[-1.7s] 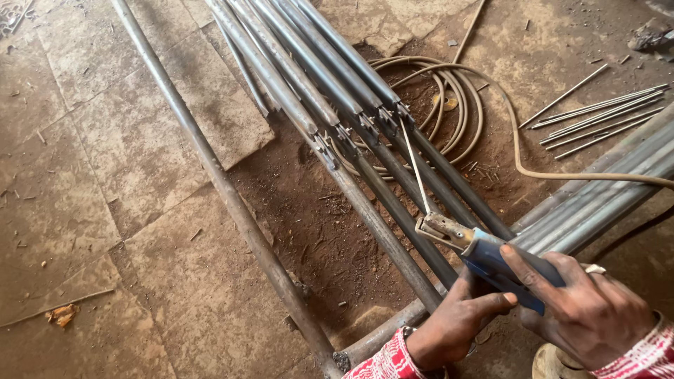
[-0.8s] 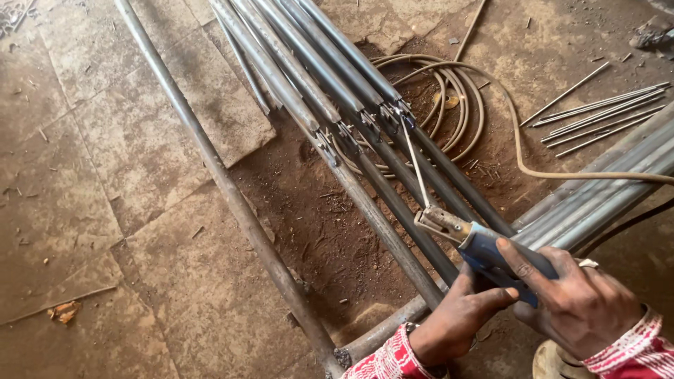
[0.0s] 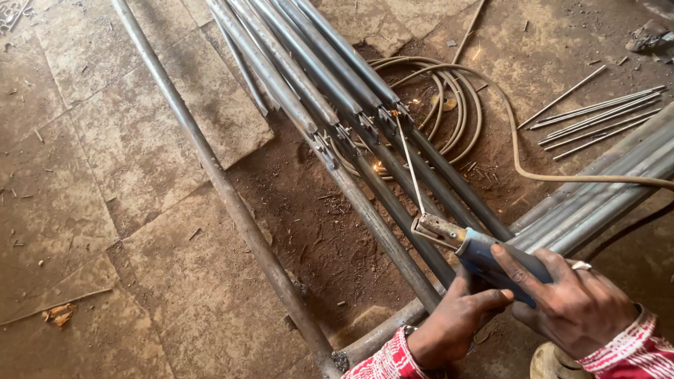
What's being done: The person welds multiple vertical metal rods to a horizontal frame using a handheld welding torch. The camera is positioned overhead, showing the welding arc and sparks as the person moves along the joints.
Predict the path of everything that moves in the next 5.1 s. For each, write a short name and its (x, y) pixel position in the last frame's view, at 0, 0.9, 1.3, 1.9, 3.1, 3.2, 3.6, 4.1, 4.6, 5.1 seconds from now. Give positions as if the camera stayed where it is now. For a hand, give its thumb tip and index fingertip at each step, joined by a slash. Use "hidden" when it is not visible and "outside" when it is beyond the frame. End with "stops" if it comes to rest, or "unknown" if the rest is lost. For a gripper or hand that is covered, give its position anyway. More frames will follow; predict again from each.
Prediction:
left hand: (507, 293)/(498, 258) (506, 297)/(502, 264) stops
right hand: (507, 307)/(498, 254) (516, 310)/(496, 255) (514, 317)/(496, 256) (512, 313)/(499, 258) (518, 315)/(499, 258) (518, 317)/(498, 259) (516, 321)/(500, 263) stops

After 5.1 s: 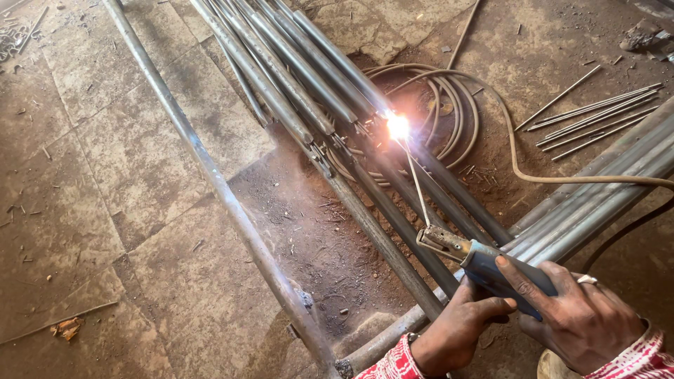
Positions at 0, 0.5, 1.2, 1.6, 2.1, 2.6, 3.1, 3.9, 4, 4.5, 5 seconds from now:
blue welding electrode holder with rod: (492, 268) (492, 269) (493, 269) (493, 269) (493, 269) (495, 269) (495, 270) (496, 271) (496, 271) (496, 271) (504, 285)
left hand: (510, 300)/(505, 268) (509, 302)/(503, 268) (509, 300)/(502, 268) (511, 302)/(506, 268) (512, 301)/(508, 271) (511, 300)/(507, 271) (510, 300)/(507, 270) (512, 301)/(508, 272) (512, 302)/(509, 274) (511, 305)/(509, 271) (522, 333)/(525, 296)
right hand: (520, 326)/(501, 262) (521, 327)/(499, 264) (521, 328)/(502, 264) (520, 330)/(502, 263) (521, 329)/(503, 264) (521, 329)/(504, 263) (522, 327)/(503, 264) (524, 329)/(504, 264) (525, 327)/(505, 264) (522, 331)/(504, 265) (536, 336)/(538, 284)

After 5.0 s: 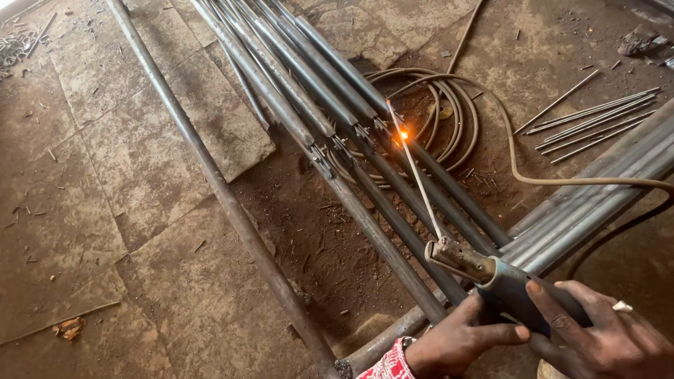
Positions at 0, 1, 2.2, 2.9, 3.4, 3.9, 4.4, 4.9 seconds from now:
blue welding electrode holder with rod: (505, 286) (478, 268) (478, 268) (479, 268) stops
left hand: (523, 334)/(527, 298) (495, 301)/(494, 270) (497, 300)/(494, 274) (498, 300)/(498, 284) (499, 302)/(498, 275) stops
right hand: (537, 338)/(539, 286) (505, 319)/(489, 262) (506, 317)/(490, 261) (504, 317)/(490, 261) (509, 319)/(494, 264) (511, 319)/(494, 264) stops

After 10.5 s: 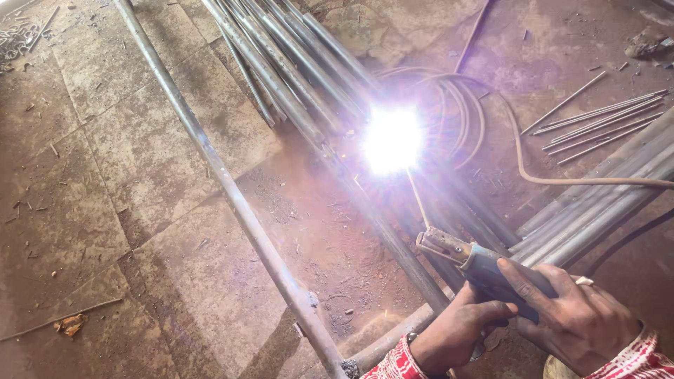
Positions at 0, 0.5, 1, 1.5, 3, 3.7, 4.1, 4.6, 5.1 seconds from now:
blue welding electrode holder with rod: (492, 272) (543, 286) (511, 302) (527, 306) (470, 283) (504, 263) (470, 284) (479, 281) (480, 284)
left hand: (509, 309)/(509, 278) (542, 334)/(555, 302) (546, 368)/(545, 342) (540, 375)/(542, 353) (490, 336)/(489, 301) (501, 349)/(490, 305) (498, 333)/(495, 294) (512, 338)/(504, 299) (514, 341)/(509, 305)
right hand: (524, 326)/(507, 266) (555, 352)/(585, 281) (561, 315)/(555, 301) (582, 323)/(572, 304) (507, 342)/(514, 285) (514, 329)/(559, 268) (517, 340)/(520, 290) (532, 337)/(533, 292) (543, 339)/(541, 329)

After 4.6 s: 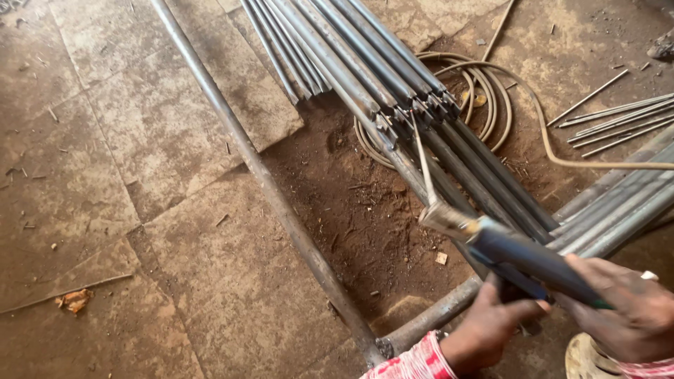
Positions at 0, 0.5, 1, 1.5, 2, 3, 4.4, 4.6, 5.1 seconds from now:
blue welding electrode holder with rod: (508, 253) (506, 257) (505, 258) (509, 269) (524, 258) (510, 252) (506, 264) (514, 259) (516, 250)
left hand: (544, 304)/(531, 271) (547, 307)/(537, 275) (549, 300)/(535, 273) (535, 298)/(537, 285) (554, 300)/(550, 288) (540, 290)/(539, 275) (544, 301)/(538, 280) (547, 308)/(542, 286) (549, 305)/(537, 274)
right hand: (559, 305)/(562, 263) (567, 309)/(567, 299) (578, 319)/(569, 291) (582, 308)/(568, 307) (586, 320)/(574, 296) (575, 300)/(561, 287) (575, 314)/(565, 297) (592, 322)/(577, 303) (569, 302)/(563, 286)

